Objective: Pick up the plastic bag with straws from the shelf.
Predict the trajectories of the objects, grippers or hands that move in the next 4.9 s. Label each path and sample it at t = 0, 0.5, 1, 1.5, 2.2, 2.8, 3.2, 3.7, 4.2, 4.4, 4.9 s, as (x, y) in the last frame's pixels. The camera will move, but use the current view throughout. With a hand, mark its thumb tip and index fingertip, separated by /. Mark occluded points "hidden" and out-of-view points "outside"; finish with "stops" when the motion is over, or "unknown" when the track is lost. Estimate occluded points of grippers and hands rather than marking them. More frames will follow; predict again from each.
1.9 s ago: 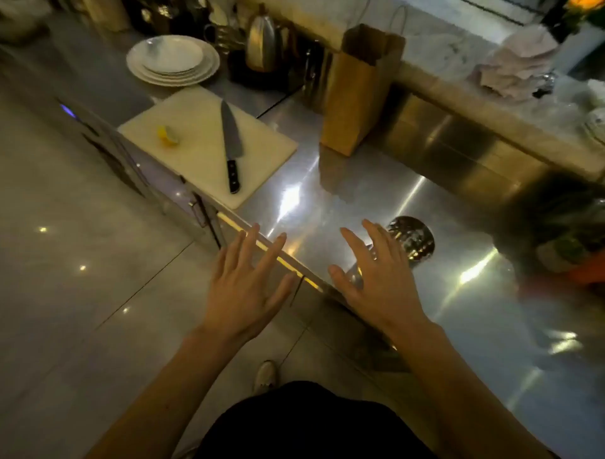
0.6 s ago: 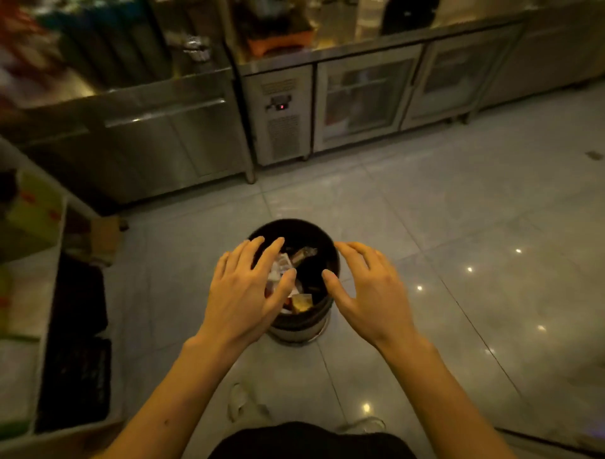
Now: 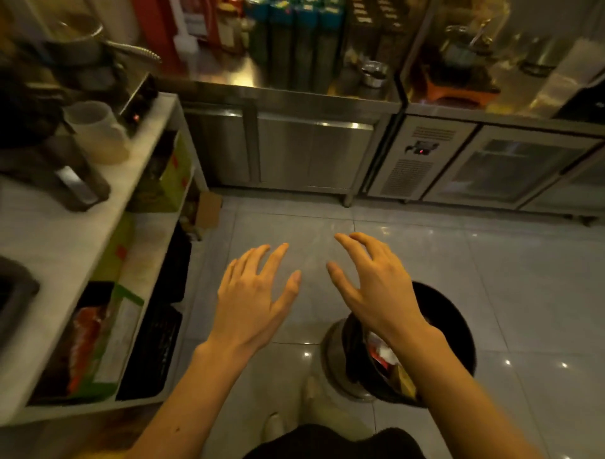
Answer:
bunch of black straws: hidden hidden hidden hidden hidden hidden hidden outside outside outside (448, 11)
left hand: (294, 269)/(282, 242) (281, 112)/(270, 103) outside outside outside outside outside outside outside outside (428, 7)/(440, 3)
right hand: (329, 259)/(338, 229) (310, 110)/(317, 90) outside outside outside outside outside outside outside outside (458, 10)/(476, 5)

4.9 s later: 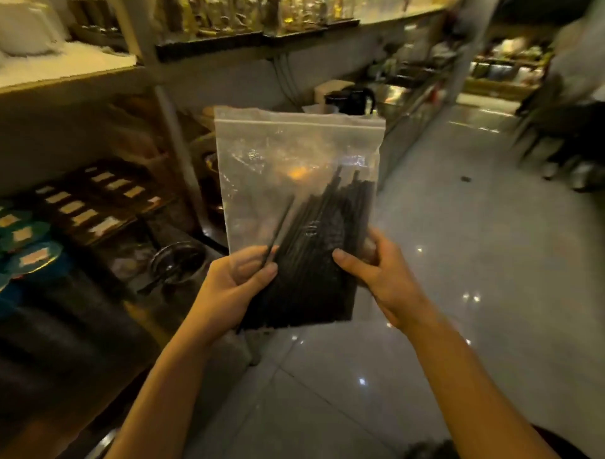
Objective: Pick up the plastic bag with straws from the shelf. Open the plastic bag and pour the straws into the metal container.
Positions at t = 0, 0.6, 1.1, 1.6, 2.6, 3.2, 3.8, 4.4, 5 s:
clear plastic zip bag: (299, 218) (577, 396) outside hidden hidden hidden hidden hidden hidden
bunch of black straws: (312, 257) (544, 445) outside hidden hidden hidden hidden hidden hidden
left hand: (275, 268)/(285, 250) (456, 392)/(478, 390) outside unknown
right hand: (337, 256)/(338, 224) outside unknown

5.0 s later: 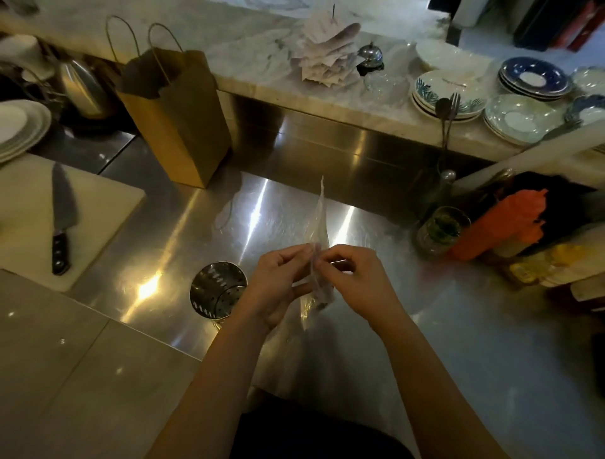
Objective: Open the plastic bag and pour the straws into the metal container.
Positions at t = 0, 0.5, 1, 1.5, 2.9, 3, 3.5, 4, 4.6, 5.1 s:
clear plastic zip bag: (318, 251) (312, 248) (279, 218) (273, 210) (265, 226) (264, 230) (275, 228) (278, 229) (280, 240) (282, 230)
bunch of black straws: hidden hidden hidden hidden (262, 263) (262, 270) (273, 251) (276, 245) (268, 279) (274, 252)
left hand: (313, 247)/(326, 249) (308, 250)/(313, 245) (280, 231)/(283, 217) (274, 226)/(277, 210) (262, 217)/(261, 195) (263, 219)/(263, 198) (261, 216)/(268, 197) (241, 223)/(255, 191) (257, 213)/(276, 189) (224, 206)/(244, 190)
right hand: (314, 254)/(313, 261) (308, 252)/(309, 259) (279, 227)/(277, 233) (274, 220)/(272, 226) (300, 210)/(293, 217) (298, 212)/(294, 216) (296, 211)/(292, 205) (328, 210)/(324, 199) (291, 214)/(294, 203) (342, 195)/(341, 192)

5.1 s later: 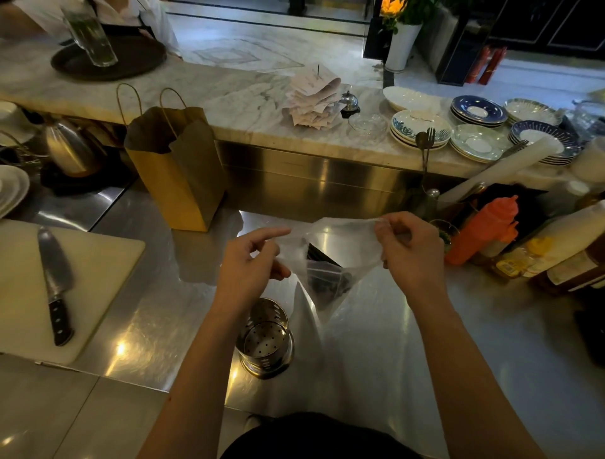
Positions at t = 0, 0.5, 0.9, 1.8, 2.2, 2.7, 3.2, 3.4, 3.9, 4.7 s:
clear plastic zip bag: (329, 257) (311, 256) (299, 242) (306, 246) (315, 234) (319, 231) (301, 226) (308, 231) (297, 231) (291, 251)
bunch of black straws: (325, 278) (311, 295) (313, 277) (312, 277) (326, 265) (326, 283) (305, 275) (310, 276) (301, 277) (310, 297)
left hand: (271, 243)/(288, 227) (281, 237)/(279, 213) (270, 227)/(260, 210) (278, 220)/(285, 217) (253, 219)/(269, 222) (324, 274)/(319, 262) (298, 252)/(303, 251) (294, 248)/(302, 250) (289, 249)/(302, 251) (285, 264)/(301, 256)
right hand: (379, 220)/(376, 217) (339, 243)/(346, 221) (339, 260)/(339, 251) (337, 266)/(338, 256) (360, 240)/(356, 241) (360, 214)/(353, 216) (357, 241)/(348, 238) (353, 233)/(346, 235) (337, 246)/(329, 246) (341, 255)/(328, 256)

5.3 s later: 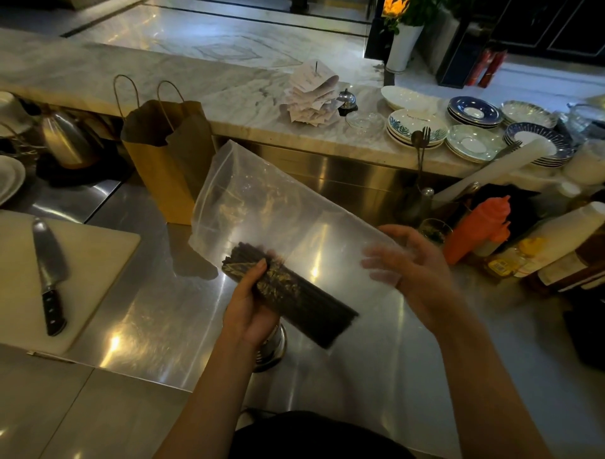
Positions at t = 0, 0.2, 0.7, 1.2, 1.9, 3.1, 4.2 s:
clear plastic zip bag: (293, 241) (297, 242) (328, 255) (354, 283) (370, 296) (363, 269) (337, 271)
bunch of black straws: (291, 295) (298, 293) (337, 304) (372, 325) (387, 339) (391, 308) (375, 311)
left hand: (271, 270)/(272, 252) (276, 265)/(278, 253) (292, 288)/(294, 277) (309, 336)/(311, 319) (321, 342)/(324, 327) (332, 321)/(332, 304) (317, 329)/(322, 312)
right hand: (375, 252)/(373, 234) (353, 313)/(341, 288) (375, 328)/(367, 304) (420, 339)/(403, 312) (434, 359)/(420, 323) (436, 320)/(426, 295) (420, 317)/(409, 290)

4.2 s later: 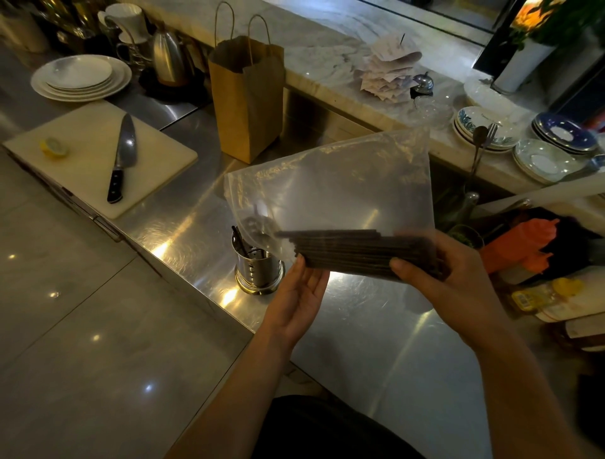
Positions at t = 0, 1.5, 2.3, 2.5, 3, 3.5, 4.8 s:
clear plastic zip bag: (340, 206) (326, 205) (322, 200) (320, 199) (317, 197) (306, 187) (287, 175)
bunch of black straws: (361, 254) (349, 251) (344, 252) (341, 251) (338, 250) (330, 238) (310, 223)
left hand: (307, 257)/(317, 247) (298, 259)/(310, 249) (295, 257)/(306, 247) (295, 257)/(307, 248) (294, 257)/(306, 247) (291, 250)/(303, 241) (284, 244)/(294, 235)
right hand: (397, 263)/(396, 236) (386, 259)/(383, 233) (380, 254)/(382, 229) (380, 254)/(382, 228) (374, 248)/(373, 224) (364, 229)/(362, 211) (336, 201)/(335, 180)

